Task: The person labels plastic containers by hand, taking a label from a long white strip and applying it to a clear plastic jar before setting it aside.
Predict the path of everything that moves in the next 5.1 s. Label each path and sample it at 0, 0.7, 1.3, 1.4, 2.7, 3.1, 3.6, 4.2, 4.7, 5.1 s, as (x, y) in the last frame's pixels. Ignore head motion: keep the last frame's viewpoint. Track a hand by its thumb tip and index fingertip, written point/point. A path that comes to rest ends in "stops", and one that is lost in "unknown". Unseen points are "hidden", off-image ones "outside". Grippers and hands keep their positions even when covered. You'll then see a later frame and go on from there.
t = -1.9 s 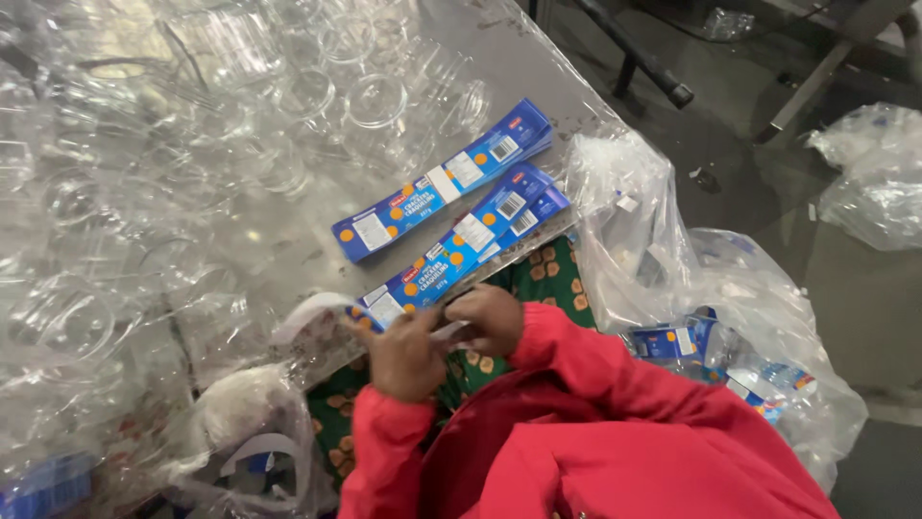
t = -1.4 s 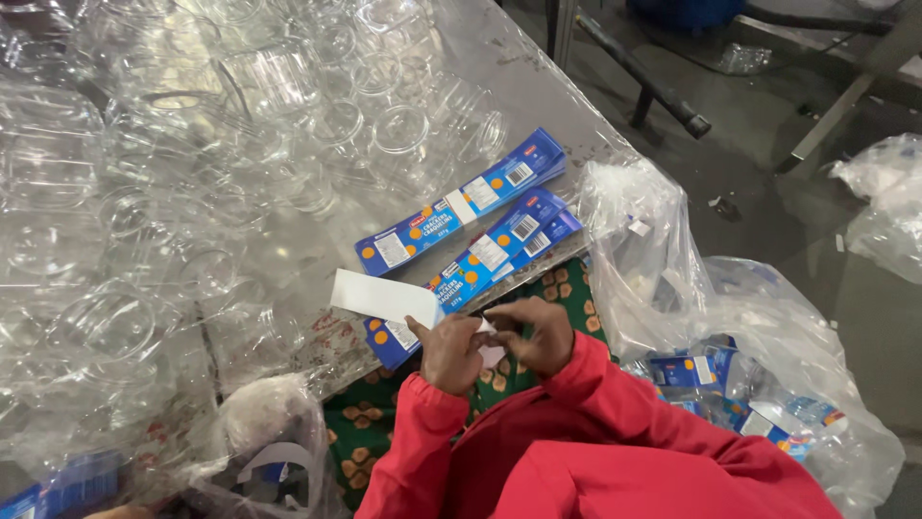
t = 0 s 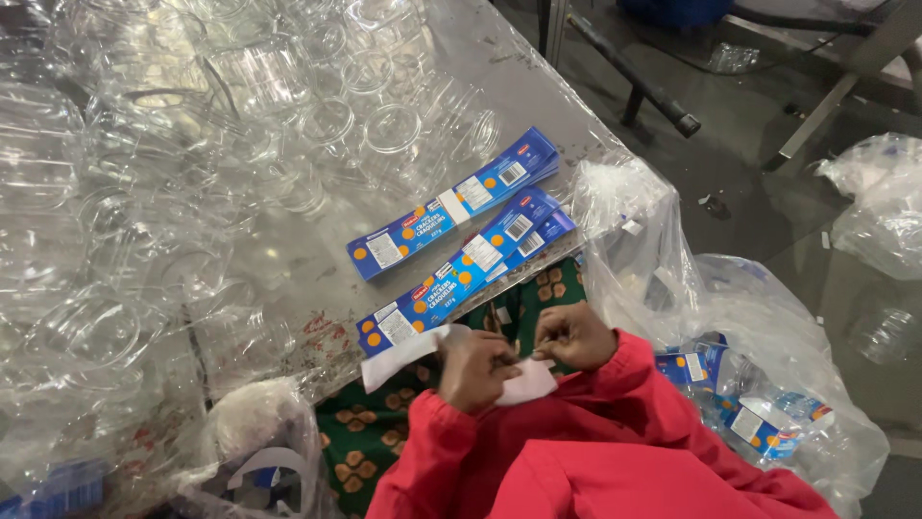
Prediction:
blue cracker label strip: (449, 350) (452, 342) (453, 346) (448, 337) (581, 333) (676, 338) (469, 294) (457, 282) (452, 283) (435, 256)
clear plastic jar: (399, 153) (399, 153) (399, 153) (399, 153) (399, 142) (400, 149) (453, 268) (449, 272) (455, 278) (446, 294)
left hand: (504, 365)/(506, 353) (511, 352)/(517, 342) (525, 377)/(528, 365) (521, 347)/(523, 339) (420, 168)/(356, 137) (409, 187)/(351, 136) (416, 270)/(413, 275) (402, 272)/(402, 278) (410, 276)/(407, 267) (404, 313)/(386, 279)
right hand: (539, 348)/(540, 346) (535, 338)/(532, 335) (539, 340)/(539, 336) (556, 321)/(554, 316) (601, 305)/(597, 295) (712, 304)/(688, 306) (487, 293)/(480, 263) (490, 276)/(467, 234) (488, 265)/(472, 239) (458, 283)/(467, 236)

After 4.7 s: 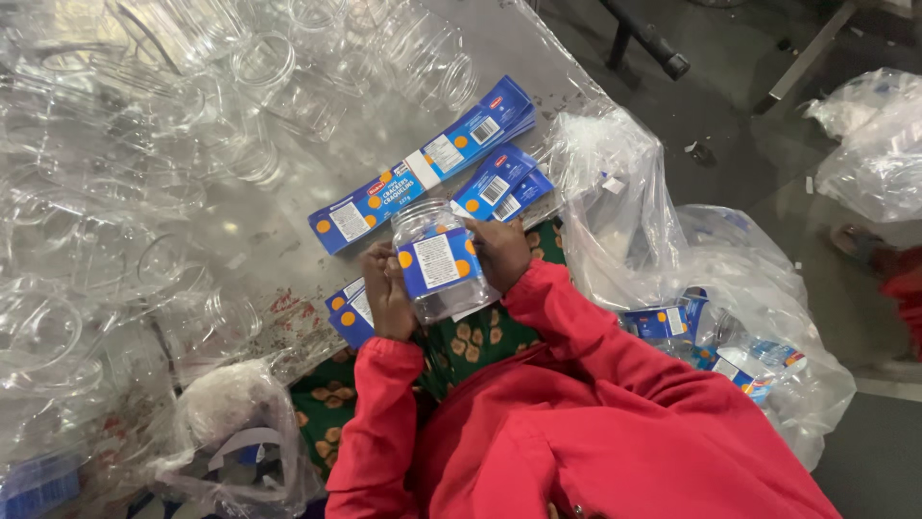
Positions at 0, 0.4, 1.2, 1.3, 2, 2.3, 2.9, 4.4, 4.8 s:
blue cracker label strip: (438, 262) (418, 237) (440, 235) (442, 236) (526, 290) (687, 352) hidden hidden hidden
clear plastic jar: (439, 262) (430, 283) (433, 264) (433, 265) (506, 291) (678, 355) hidden hidden hidden
blue cracker label strip: hidden hidden hidden hidden hidden (441, 253) (436, 250) (398, 358) (474, 352)
left hand: (393, 257)/(389, 247) (387, 300)/(367, 263) (438, 311)/(423, 313) (445, 310)/(432, 316) (495, 320)/(484, 319) (439, 311)/(414, 264) (393, 299)/(396, 287) (477, 330)/(479, 322) (481, 334)/(471, 338)
right hand: (476, 242)/(458, 215) (444, 264)/(452, 214) (473, 289)/(473, 288) (477, 280)/(475, 274) (546, 282)/(535, 209) (697, 360)/(682, 301) (689, 285)/(732, 272) (486, 327)/(475, 308) (488, 332)/(470, 310)

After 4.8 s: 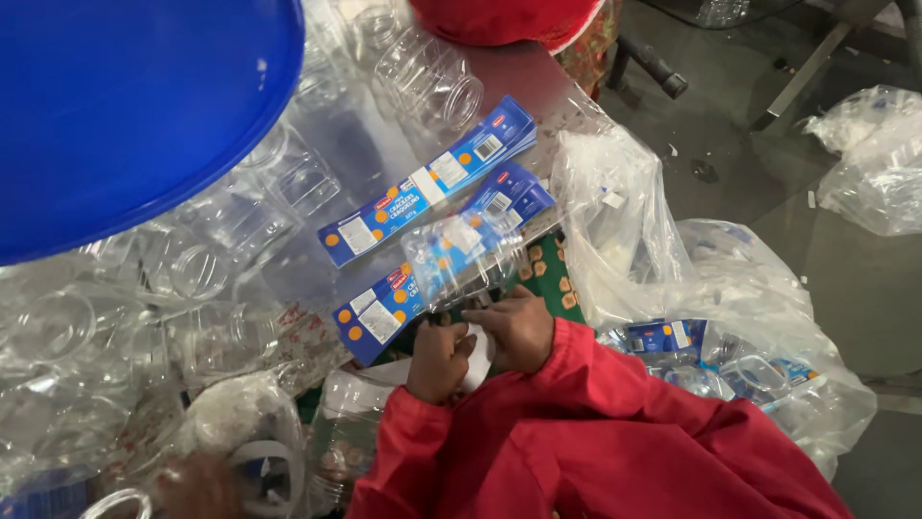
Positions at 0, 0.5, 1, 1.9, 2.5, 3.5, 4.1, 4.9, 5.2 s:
blue cracker label strip: (468, 358) (483, 343) (421, 274) (598, 298) (583, 315) (561, 367) (532, 334) (513, 338) (514, 372)
left hand: (476, 341)/(466, 345) (476, 335)/(482, 318) (415, 256)/(405, 220) (301, 246)/(274, 212) (528, 349)/(523, 316) (556, 370)/(550, 357) (547, 355)/(548, 336) (503, 342)/(504, 333) (511, 383)/(515, 369)
right hand: (482, 338)/(464, 316) (542, 274)/(527, 268) (587, 264)/(583, 242) (630, 298)/(614, 286) (597, 324)/(594, 310) (607, 346)/(585, 331) (546, 336)/(545, 317) (612, 263)/(593, 249) (507, 361)/(492, 353)

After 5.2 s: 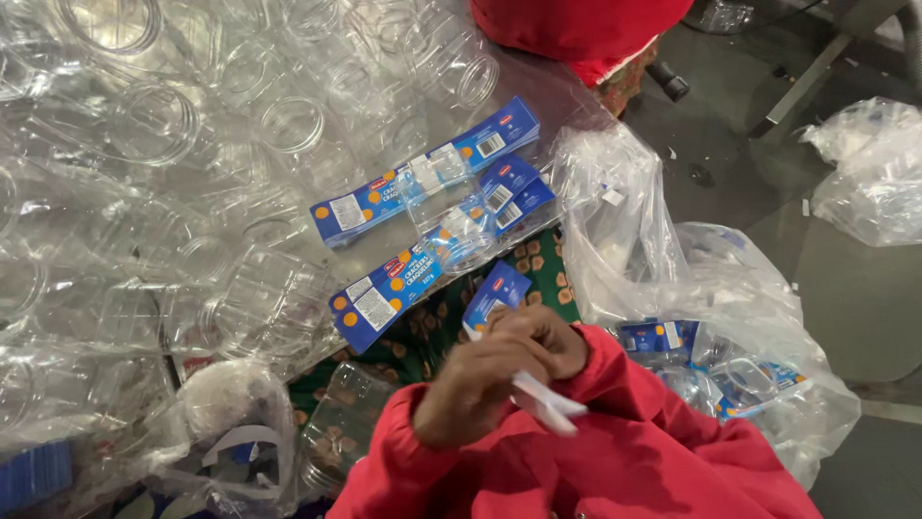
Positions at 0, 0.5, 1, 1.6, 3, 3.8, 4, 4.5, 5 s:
blue cracker label strip: (521, 368) (608, 360) (460, 288) (444, 282) (402, 296) (382, 293) (310, 281) (298, 291) (352, 270)
clear plastic jar: (346, 425) (371, 429) (372, 294) (368, 291) (389, 297) (396, 319) (363, 326) (314, 298) (348, 290)
left hand: (518, 379)/(524, 364) (401, 449)/(348, 367) (349, 284)/(328, 260) (313, 304)/(337, 291) (338, 303)/(351, 315) (348, 319)/(329, 287) (310, 351)/(303, 300) (344, 357)/(295, 369) (374, 339)/(335, 346)
right hand: (514, 356)/(498, 349) (568, 314)/(536, 346) (450, 257)/(440, 252) (433, 242)/(428, 242) (436, 275)/(409, 247) (421, 304)/(414, 270) (384, 347)/(364, 299) (373, 316)/(355, 244) (397, 327)/(401, 305)

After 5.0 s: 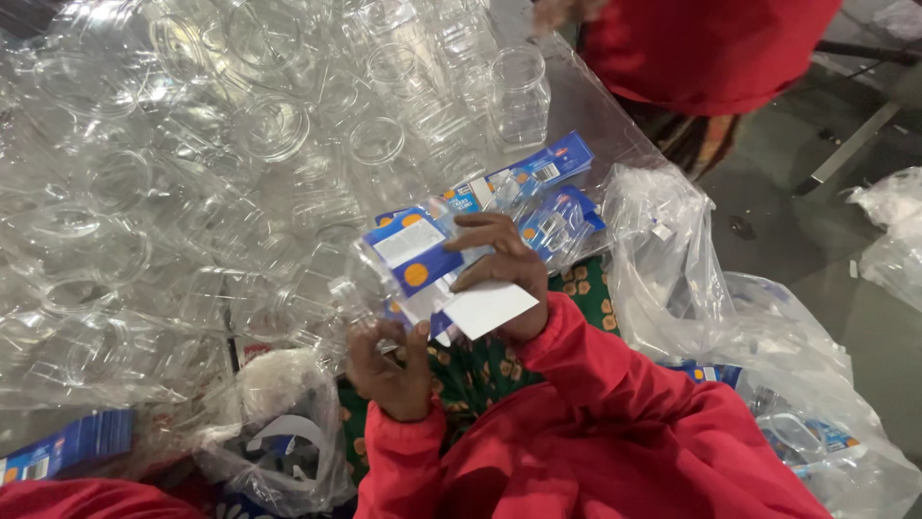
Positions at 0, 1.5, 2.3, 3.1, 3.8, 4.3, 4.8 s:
blue cracker label strip: (415, 252) (546, 294) hidden hidden hidden hidden hidden
clear plastic jar: (411, 271) (539, 305) hidden hidden hidden hidden hidden
blue cracker label strip: hidden (503, 335) (493, 334) (505, 358) (510, 364) (511, 363) (507, 345)
left hand: (425, 323)/(391, 326) (510, 338)/(507, 325) (493, 325)/(500, 323) (509, 374)/(503, 362) (513, 364)/(515, 363) (520, 374)/(527, 358) (497, 338)/(504, 320)
right hand: (453, 307)/(457, 288) (579, 317)/(586, 232) (701, 405)/(720, 381) (542, 354)/(524, 341) (542, 361)/(523, 327) (545, 367)/(526, 345) (617, 331)/(605, 302)

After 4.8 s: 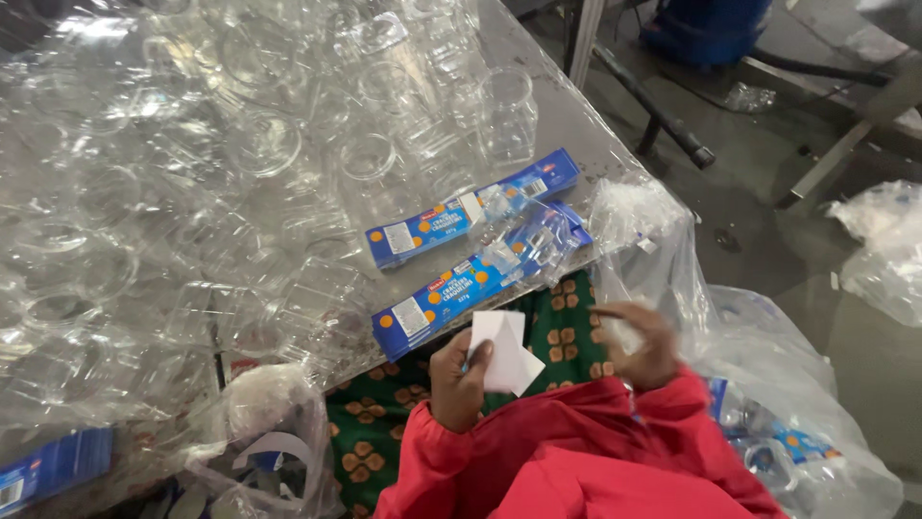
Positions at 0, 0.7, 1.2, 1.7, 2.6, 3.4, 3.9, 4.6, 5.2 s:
blue cracker label strip: (500, 353) (498, 392) (496, 388) (525, 385) (586, 353) (490, 284) (489, 279) (490, 288) (446, 237)
clear plastic jar: (537, 242) (537, 242) (537, 242) (537, 242) (549, 218) (490, 266) (491, 268) (495, 298) (470, 254)
left hand: (490, 347)/(497, 329) (506, 385)/(509, 362) (519, 369)/(523, 362) (533, 364)/(542, 345) (510, 255)/(531, 186) (442, 259)/(437, 266) (440, 255)/(440, 265) (443, 305)/(429, 263) (460, 310)/(429, 307)
right hand: (608, 340)/(596, 311) (533, 386)/(524, 366) (532, 364)/(530, 346) (590, 303)/(583, 291) (609, 318)/(601, 302) (510, 281)/(504, 240) (521, 276)/(506, 239) (511, 278)/(496, 244) (483, 301)/(489, 248)

